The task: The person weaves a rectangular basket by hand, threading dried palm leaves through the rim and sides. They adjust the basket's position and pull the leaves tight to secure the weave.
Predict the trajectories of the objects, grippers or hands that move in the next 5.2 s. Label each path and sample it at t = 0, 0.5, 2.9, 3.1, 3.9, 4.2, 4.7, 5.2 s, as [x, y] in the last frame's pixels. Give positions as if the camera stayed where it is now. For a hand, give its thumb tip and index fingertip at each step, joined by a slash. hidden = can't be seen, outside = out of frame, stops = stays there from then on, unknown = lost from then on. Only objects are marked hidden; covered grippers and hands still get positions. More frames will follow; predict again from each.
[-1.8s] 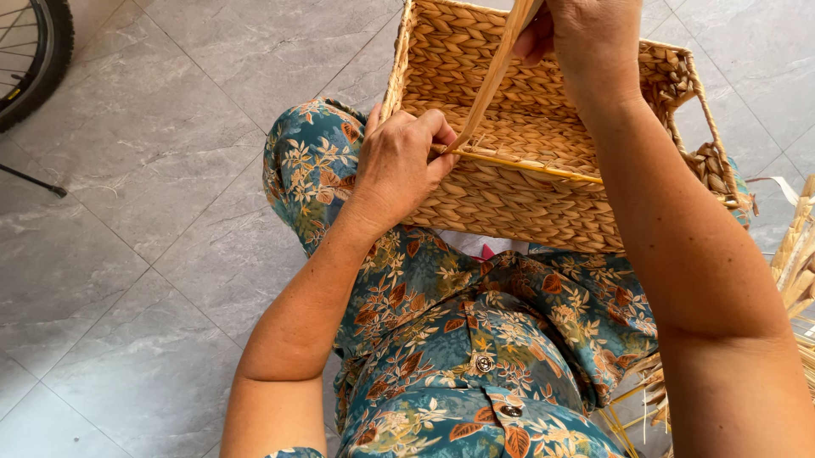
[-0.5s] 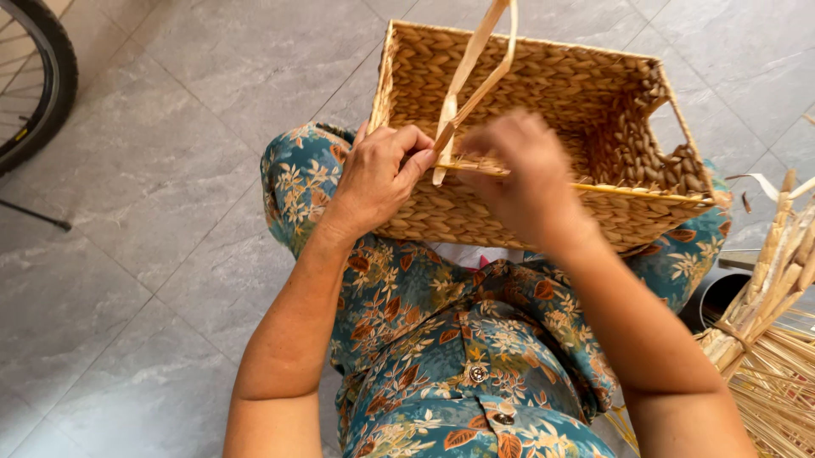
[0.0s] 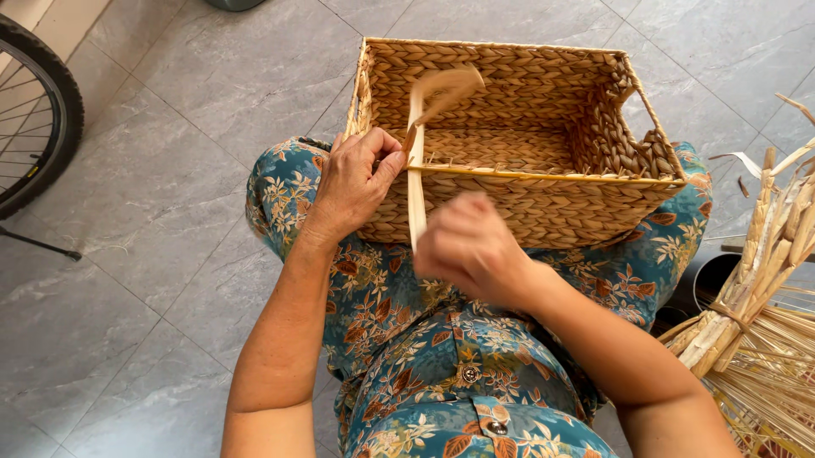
long dried palm leaf strip: [416, 127] [494, 301] [455, 91] [440, 93] [451, 60] [441, 57] [531, 304] [582, 284]
left hand: [402, 153]/[395, 155] [414, 142]/[405, 146] [426, 180]/[411, 159] [416, 182]/[410, 160] [424, 158]/[416, 160] [415, 155]/[407, 157] [422, 152]/[411, 160] [422, 152]/[413, 147]
right hand: [410, 270]/[421, 259] [426, 210]/[405, 186] unknown

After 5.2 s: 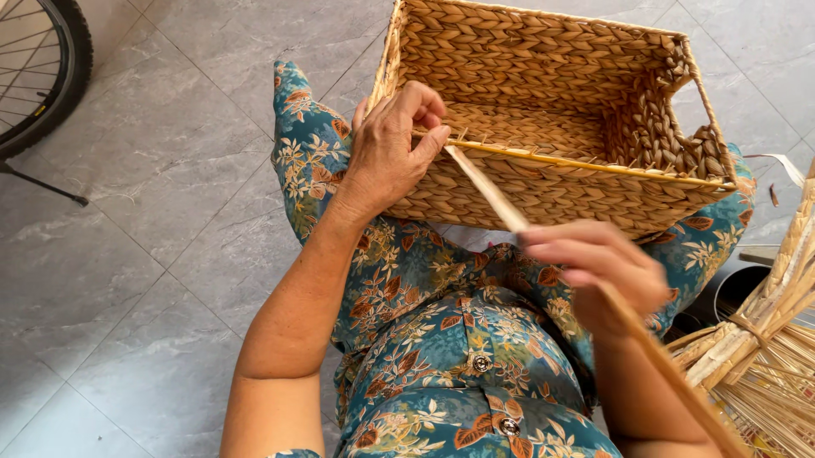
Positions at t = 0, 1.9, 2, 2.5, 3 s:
long dried palm leaf strip: [596, 282] [501, 53] [498, 56] [482, 72] [483, 91]
left hand: [445, 128]/[436, 122] [464, 158]/[453, 147] [464, 157]/[453, 144] [455, 152]/[448, 137] [456, 123]/[451, 129]

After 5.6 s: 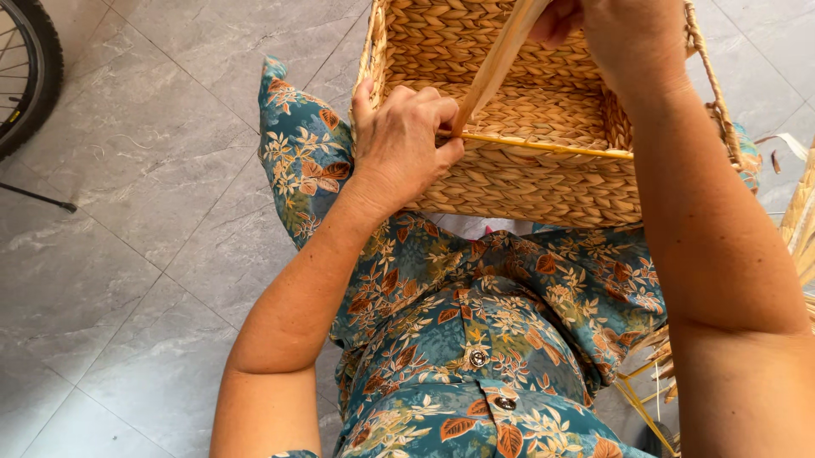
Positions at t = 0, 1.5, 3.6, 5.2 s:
long dried palm leaf strip: [503, 53] [471, 223] [526, 45] [572, 280]
left hand: [458, 144]/[447, 136] [459, 118]/[442, 123] [481, 135]/[467, 128] [476, 110]/[460, 122]
right hand: outside [533, 323]/[529, 323] unknown

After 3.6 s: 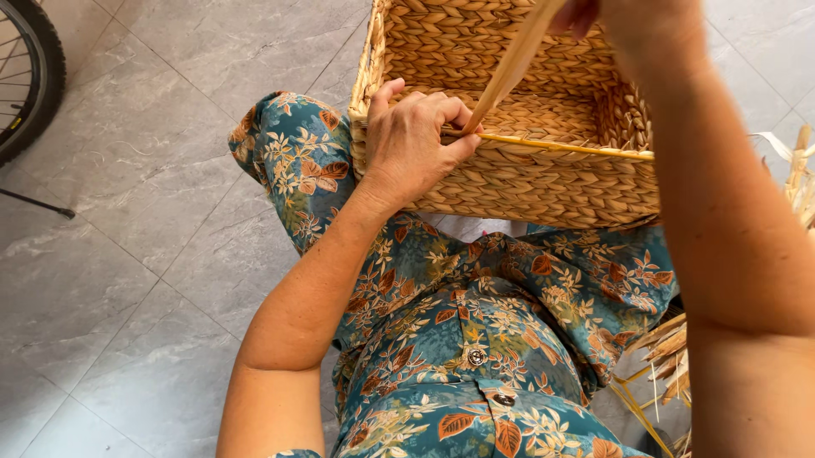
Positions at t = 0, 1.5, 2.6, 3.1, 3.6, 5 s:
long dried palm leaf strip: [520, 53] [567, 278] [525, 58] [519, 51] [499, 52] [513, 283]
left hand: [477, 140]/[463, 133] [472, 116]/[456, 128] [462, 139]/[471, 130] [478, 145]/[469, 125] [472, 144]/[460, 124] [481, 125]/[463, 127]

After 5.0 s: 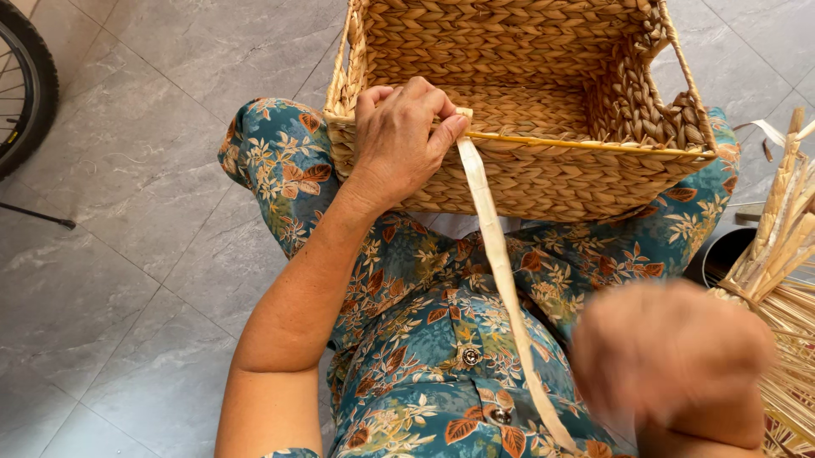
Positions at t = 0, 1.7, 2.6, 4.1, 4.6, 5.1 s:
long dried palm leaf strip: [504, 280] [522, 63] [475, 86] [545, 298] [503, 54] [515, 52]
left hand: [466, 120]/[449, 123] [480, 144]/[462, 137] [460, 126]/[451, 127] [462, 133]/[482, 129] [483, 144]/[471, 127] [486, 145]/[472, 129]
right hand: [568, 343]/[555, 335] outside/[550, 15] [501, 77]/[505, 65] [494, 233]/[490, 210] unknown

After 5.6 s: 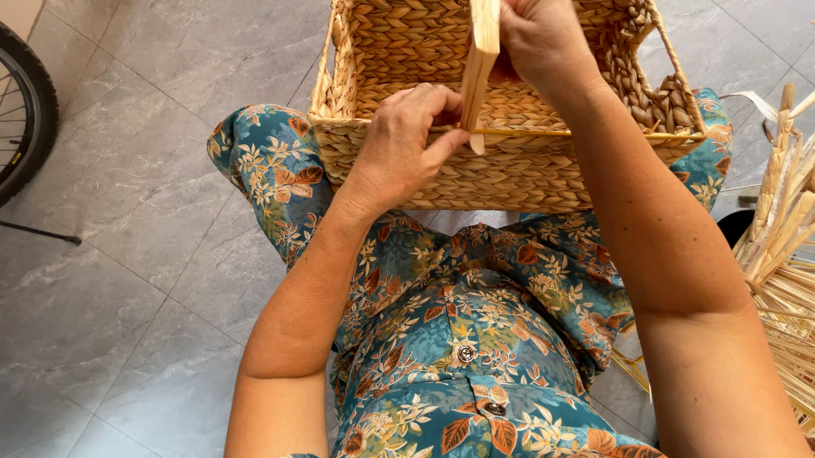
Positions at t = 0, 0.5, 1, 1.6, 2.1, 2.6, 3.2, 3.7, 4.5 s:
long dried palm leaf strip: [481, 53] [485, 54] [512, 248] [623, 272] [490, 38] [520, 39] [508, 57] [490, 97] [546, 226]
left hand: [469, 135]/[456, 115] [476, 117]/[462, 121] [480, 116]/[464, 124] [475, 173]/[491, 134] [487, 110]/[484, 124] [489, 136]/[483, 124] [485, 142]/[470, 127] [481, 138]/[470, 116] [479, 110]/[465, 121]
right hand: outside/[482, 38] [482, 155]/[487, 139] [585, 251]/[577, 221] [551, 230]/[537, 215] unknown

